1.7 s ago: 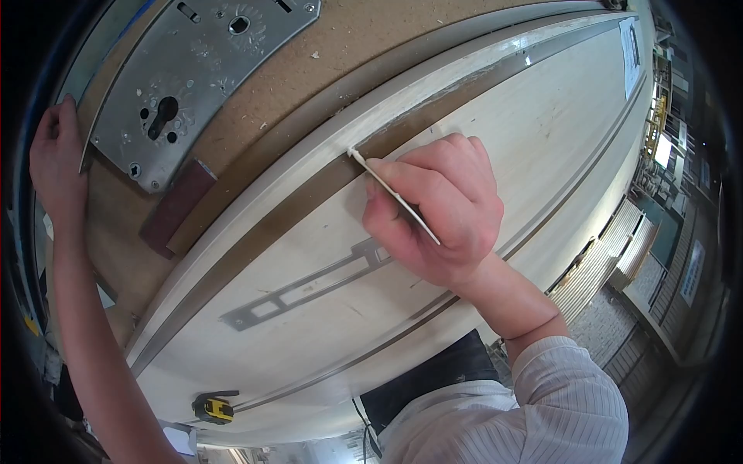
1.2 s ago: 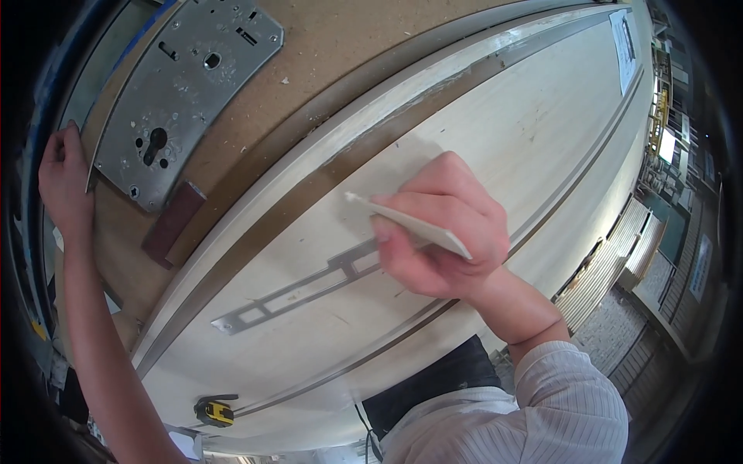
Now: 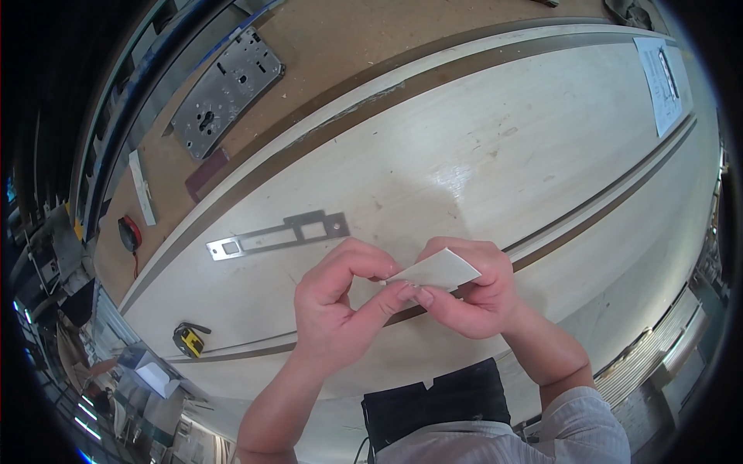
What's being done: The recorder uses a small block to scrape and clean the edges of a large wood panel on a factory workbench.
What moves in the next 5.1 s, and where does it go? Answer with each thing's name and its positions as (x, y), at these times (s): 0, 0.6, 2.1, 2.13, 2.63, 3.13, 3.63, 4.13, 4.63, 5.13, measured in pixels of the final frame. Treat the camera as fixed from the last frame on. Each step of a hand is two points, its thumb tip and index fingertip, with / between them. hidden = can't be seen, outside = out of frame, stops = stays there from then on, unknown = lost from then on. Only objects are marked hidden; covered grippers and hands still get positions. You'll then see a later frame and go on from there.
small cream rectangular scraper: (439, 270) (474, 195) (446, 105) (446, 106) (443, 109) stops
left hand: (404, 290)/(393, 277) (175, 147)/(176, 147) (156, 94)/(155, 103) stops
right hand: (421, 292)/(417, 290) (460, 208)/(455, 202) (429, 108)/(427, 99) (429, 108)/(426, 99) (425, 107)/(426, 98) (421, 107)/(423, 99) (419, 107)/(422, 99) (425, 109)/(426, 100) (422, 115)/(423, 104) (421, 108)/(423, 101)

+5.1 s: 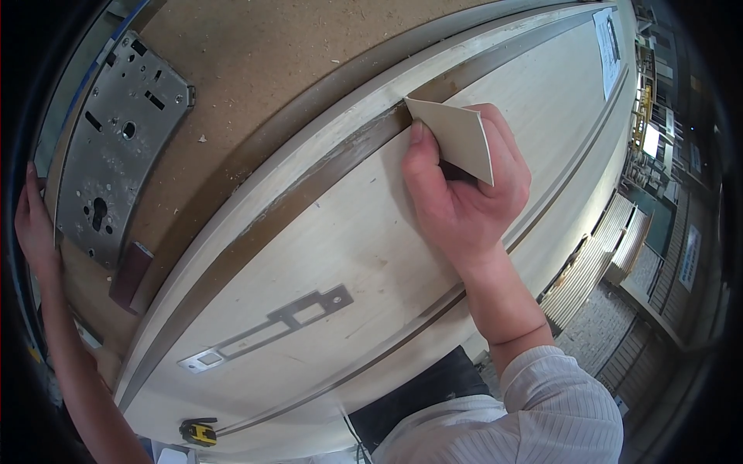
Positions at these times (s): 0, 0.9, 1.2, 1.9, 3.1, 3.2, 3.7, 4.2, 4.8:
small cream rectangular scraper: (456, 135) (452, 139) (451, 140) (449, 143) (442, 149) (442, 150) (439, 152) (431, 159) (424, 204)
left hand: (38, 172)/(41, 181) (36, 173)/(40, 177) (35, 173)/(40, 179) (36, 172)/(40, 173) (37, 179)/(39, 174) (38, 179)/(39, 171) (37, 179)/(35, 163) (37, 182)/(35, 165) (35, 172)/(34, 170)
right hand: (422, 128)/(429, 119) (417, 137)/(425, 127) (415, 139)/(424, 129) (413, 141)/(421, 130) (409, 140)/(420, 131) (408, 141)/(419, 132) (404, 142)/(416, 133) (398, 148)/(408, 138) (402, 173)/(404, 161)

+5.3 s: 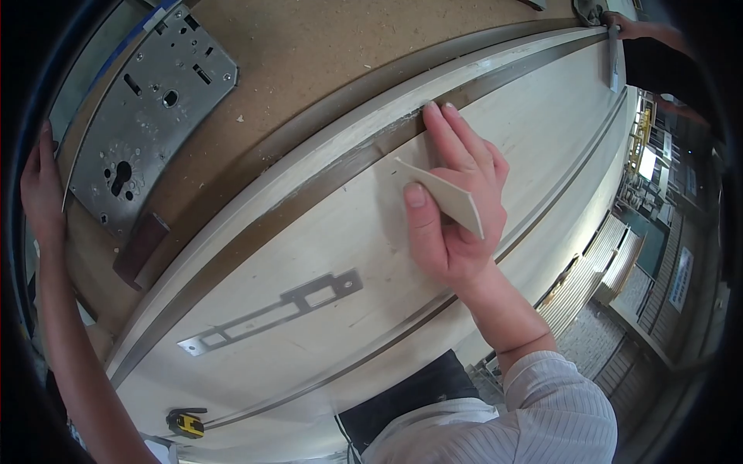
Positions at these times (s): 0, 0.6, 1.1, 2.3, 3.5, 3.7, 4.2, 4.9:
small cream rectangular scraper: (443, 197) (435, 217) (417, 228) (357, 230) (372, 293) (372, 304) (357, 324) (326, 164)
left hand: (50, 131)/(43, 138) (54, 126)/(48, 135) (56, 126)/(46, 130) (53, 120)/(44, 128) (50, 127)/(45, 137) (51, 128)/(45, 140) (47, 129)/(45, 143) (165, 404)/(158, 397)
right hand: (419, 182)/(424, 167) (403, 203)/(407, 185) (371, 235)/(377, 224) (327, 222)/(323, 217) (352, 272)/(335, 265) (352, 284)/(335, 271) (355, 307)/(331, 284) (342, 223)/(333, 208)

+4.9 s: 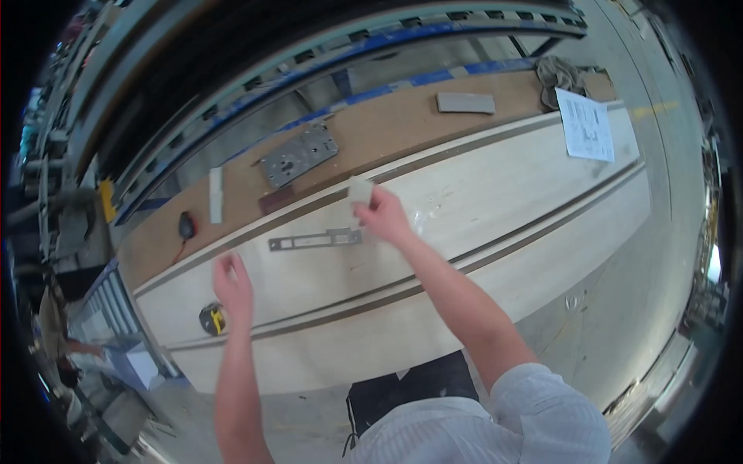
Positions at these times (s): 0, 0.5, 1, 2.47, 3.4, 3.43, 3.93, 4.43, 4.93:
small cream rectangular scraper: (361, 193) (385, 123) (385, 123) (385, 123) hidden hidden hidden hidden hidden
left hand: (235, 257)/(231, 258) (387, 438)/(378, 437) (367, 449)/(355, 438) outside outside outside outside outside outside
right hand: (357, 207)/(356, 203) (428, 197)/(433, 192) (409, 365)/(404, 362) (289, 412)/(290, 405) (225, 445)/(225, 441) (226, 441)/(227, 438) (184, 431)/(184, 426) (206, 423)/(206, 417) (212, 448)/(212, 444)

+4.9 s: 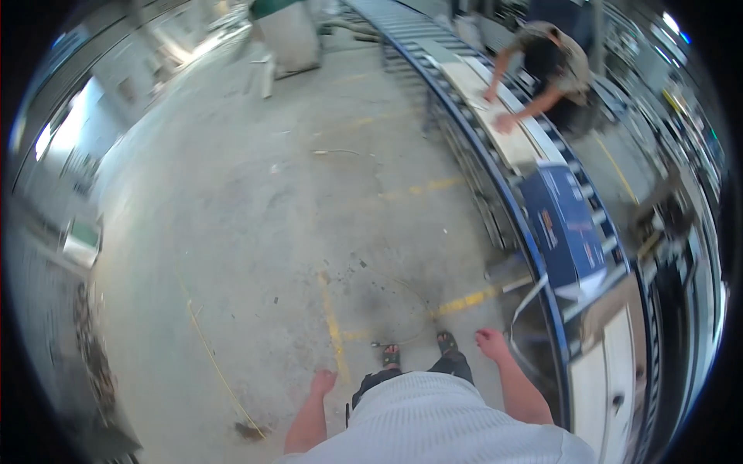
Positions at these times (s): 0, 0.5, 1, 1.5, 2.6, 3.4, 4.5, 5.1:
left hand: (337, 374)/(331, 374) (357, 347)/(351, 343) (421, 437)/(421, 427) outside/(438, 461) unknown
right hand: (476, 335)/(476, 332) (480, 446)/(480, 444) outside outside outside outside (402, 352)/(404, 352) (344, 271)/(349, 272)

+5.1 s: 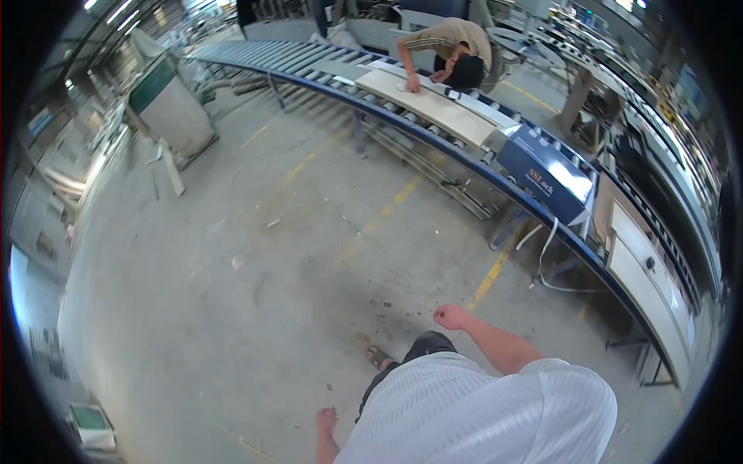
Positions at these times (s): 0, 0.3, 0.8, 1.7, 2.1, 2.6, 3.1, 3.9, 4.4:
left hand: (336, 408)/(336, 411) (289, 347)/(287, 348) (307, 286)/(304, 282) (288, 316)/(294, 310) (281, 310)/(287, 302) (206, 381)/(219, 382) (181, 260)/(185, 257) (144, 301)/(148, 304) (128, 291)/(129, 290)
right hand: (434, 318)/(436, 316) (434, 319)/(436, 319) (421, 300)/(421, 299) (285, 405)/(288, 407) (271, 424)/(278, 425) (194, 403)/(194, 402) (215, 382)/(221, 384) (205, 313)/(209, 316) (151, 248)/(154, 248)

